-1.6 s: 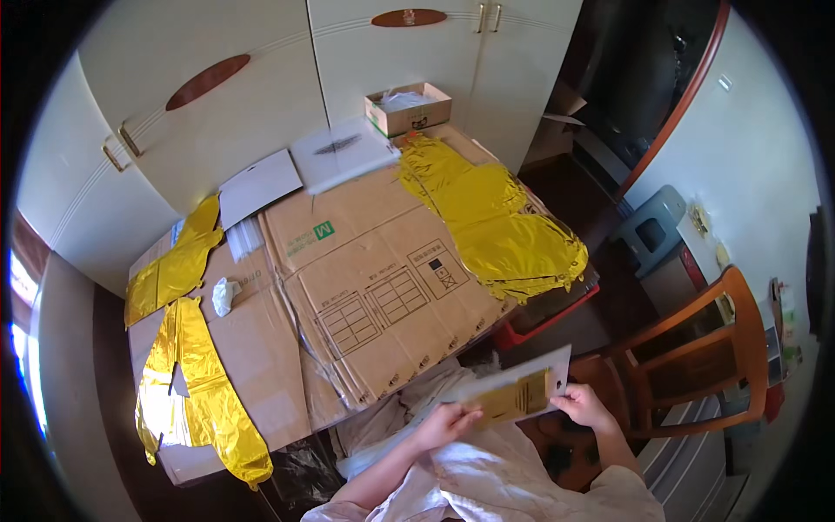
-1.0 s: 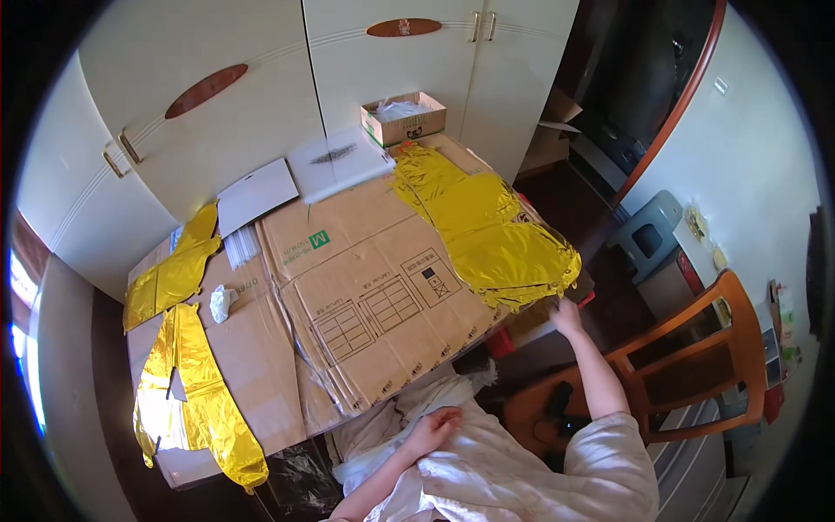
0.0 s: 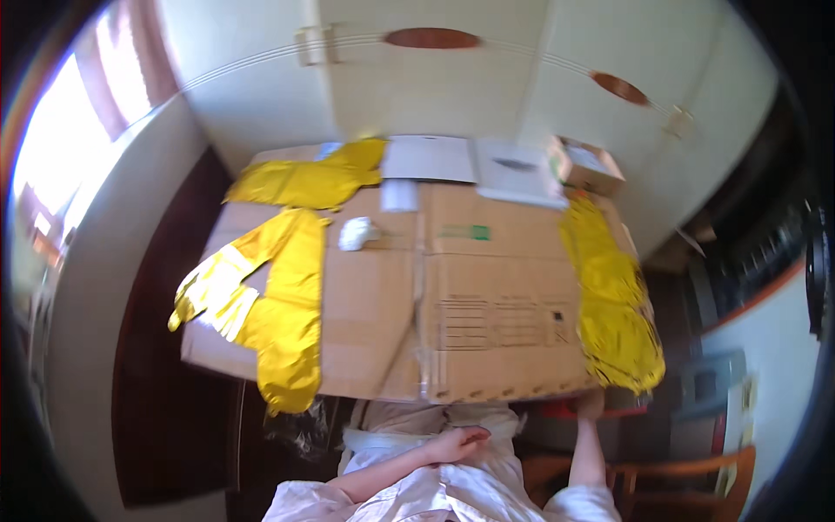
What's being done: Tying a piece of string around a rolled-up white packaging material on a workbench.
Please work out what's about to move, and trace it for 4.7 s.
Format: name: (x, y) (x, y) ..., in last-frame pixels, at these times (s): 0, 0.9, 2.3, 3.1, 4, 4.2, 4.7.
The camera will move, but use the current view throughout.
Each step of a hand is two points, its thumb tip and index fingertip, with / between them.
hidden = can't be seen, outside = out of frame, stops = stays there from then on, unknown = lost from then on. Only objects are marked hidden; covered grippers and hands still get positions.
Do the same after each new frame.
long white ribbon bundle: (412, 441) (412, 441) (412, 441) (394, 470) (342, 360) (398, 397) (502, 363)
left hand: (481, 444)/(488, 435) (277, 401)/(284, 375) (363, 451)/(370, 422) (217, 466)/(222, 436) (176, 259)/(172, 258) (210, 273)/(209, 273) (227, 280)/(223, 276)
right hand: (578, 389)/(584, 376) (321, 393)/(311, 386) (503, 452)/(500, 442) (569, 430)/(572, 414) (519, 433)/(519, 415) (587, 447)/(591, 437) (689, 368)/(697, 369)

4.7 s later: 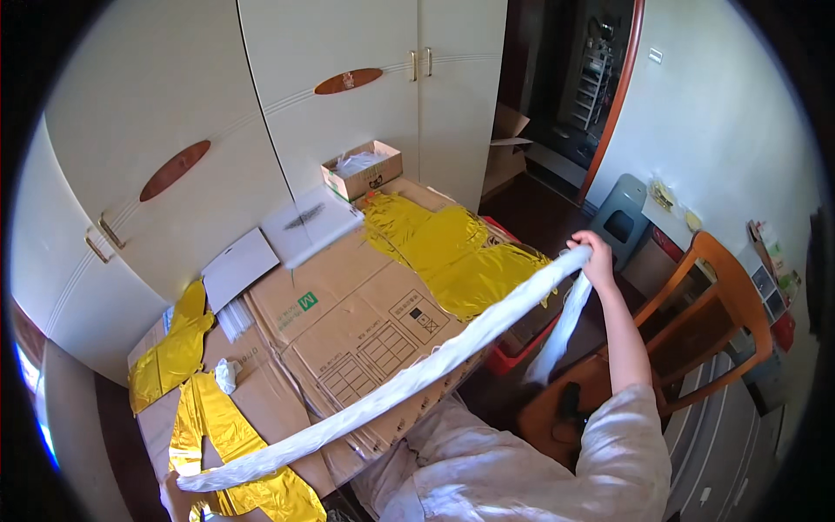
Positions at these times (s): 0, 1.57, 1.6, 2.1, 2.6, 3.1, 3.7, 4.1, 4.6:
long white ribbon bundle: (411, 380) (311, 384) stops
right hand: (571, 244)/(578, 239) outside (622, 497)/(641, 509) (319, 387)/(319, 381) (315, 381)/(315, 374) (652, 419)/(641, 429) (583, 411)/(567, 428) (367, 408)/(361, 408) (287, 338)/(268, 314)

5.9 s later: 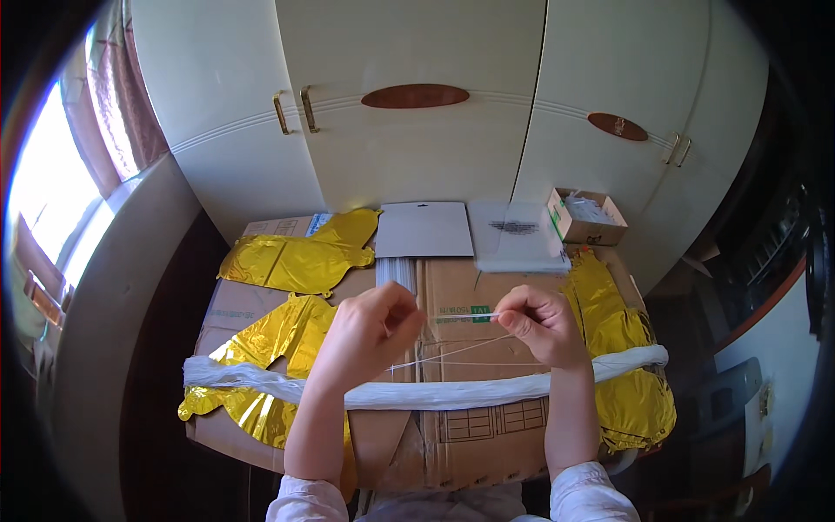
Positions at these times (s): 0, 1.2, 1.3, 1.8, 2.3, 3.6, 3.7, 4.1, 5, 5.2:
thin white ribbon strand: (459, 316) (442, 301) (450, 299) (478, 297) (519, 300) (492, 286) (484, 284) (454, 279) (471, 311) (454, 307)
left hand: (418, 319)/(409, 318) (359, 322)/(365, 325) (373, 325)/(380, 322) (412, 322)/(408, 312) (428, 319)/(419, 311) (431, 310)/(429, 312) (415, 305)/(418, 307) (387, 300)/(399, 248) (409, 311)/(410, 287) (369, 279)/(378, 228)
right hand: (502, 316)/(497, 319) (506, 291)/(506, 296) (513, 285)/(512, 291) (546, 276)/(543, 281) (531, 274)/(530, 281) unknown

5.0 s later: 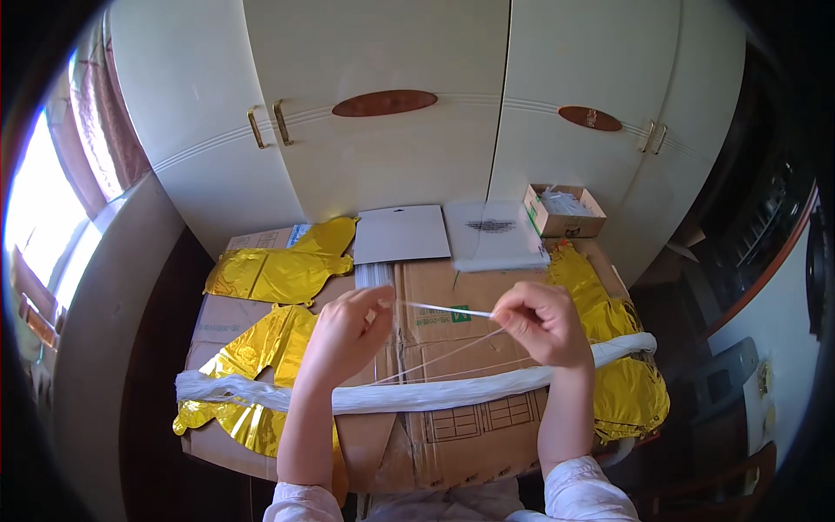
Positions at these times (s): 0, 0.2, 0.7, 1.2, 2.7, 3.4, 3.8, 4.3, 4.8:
thin white ribbon strand: (444, 309) (425, 306) (395, 310) (399, 281) (393, 286) (427, 338) (426, 344) (431, 344) (421, 300)
left hand: (384, 313)/(385, 290) (341, 283)/(348, 234) (372, 299)/(379, 299) (397, 296)/(396, 290) (385, 303)/(398, 311) (412, 337)/(424, 334) (412, 348)/(427, 336) (416, 339)/(429, 335) (422, 317)/(434, 310)
right hand: (496, 315)/(500, 318) (483, 350)/(486, 345) (423, 331)/(405, 322) (427, 327)/(425, 330) (425, 354)/(423, 353) (439, 349)/(436, 347) (434, 331)/(435, 332) (444, 331)/(438, 331) (433, 349)/(433, 347)

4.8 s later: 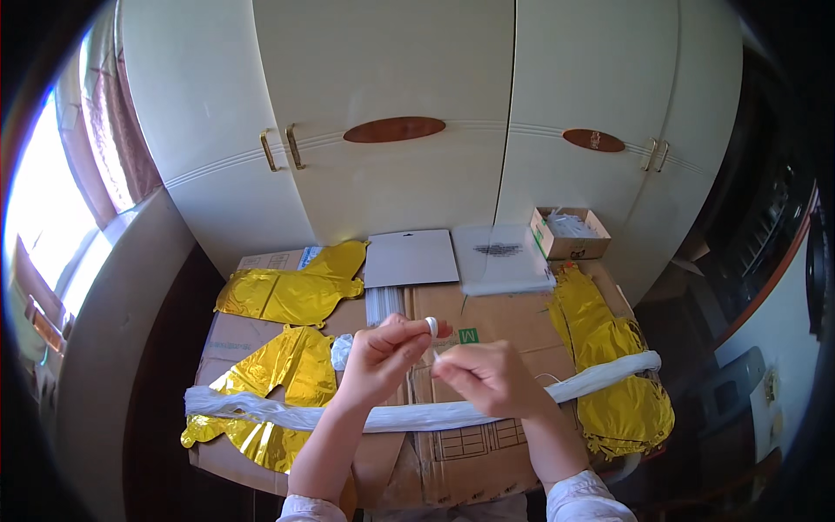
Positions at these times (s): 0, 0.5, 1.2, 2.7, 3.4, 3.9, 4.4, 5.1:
thin white ribbon strand: (432, 326) (438, 329) (438, 328) (438, 343) (428, 341) hidden hidden (361, 318)
left hand: (433, 342)/(444, 335) (429, 342)/(437, 329) (428, 344)/(436, 327) (435, 354)/(437, 348) (422, 344)/(405, 335) (352, 309)/(348, 306) (357, 320)/(358, 319) (345, 303)/(345, 296)
right hand: (443, 372)/(443, 370) (445, 347)/(447, 346) (446, 348)/(448, 341) (441, 349)/(441, 333) (440, 341)/(437, 332) (443, 333)/(441, 317) (433, 346)/(430, 325) (417, 400)/(417, 398)

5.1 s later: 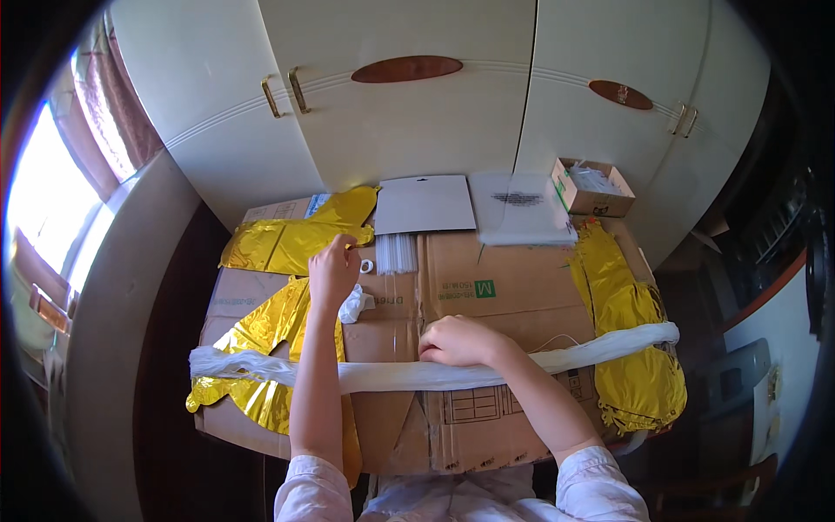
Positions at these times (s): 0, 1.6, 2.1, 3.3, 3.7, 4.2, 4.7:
thin white ribbon strand: hidden hidden (440, 337) (440, 322) (382, 226) (399, 234) (410, 232)
left hand: (352, 252)/(352, 245) (468, 334)/(468, 325) (391, 290)/(423, 292) (419, 291)/(409, 313) (376, 258)/(396, 235) (376, 251)/(410, 271) (405, 279)/(424, 239)
right hand: (427, 357)/(428, 355) (436, 364)/(414, 322) (477, 325)/(479, 329) (468, 316)/(478, 313) (464, 303)/(462, 329) (446, 315)/(453, 311) (441, 317)/(453, 316)

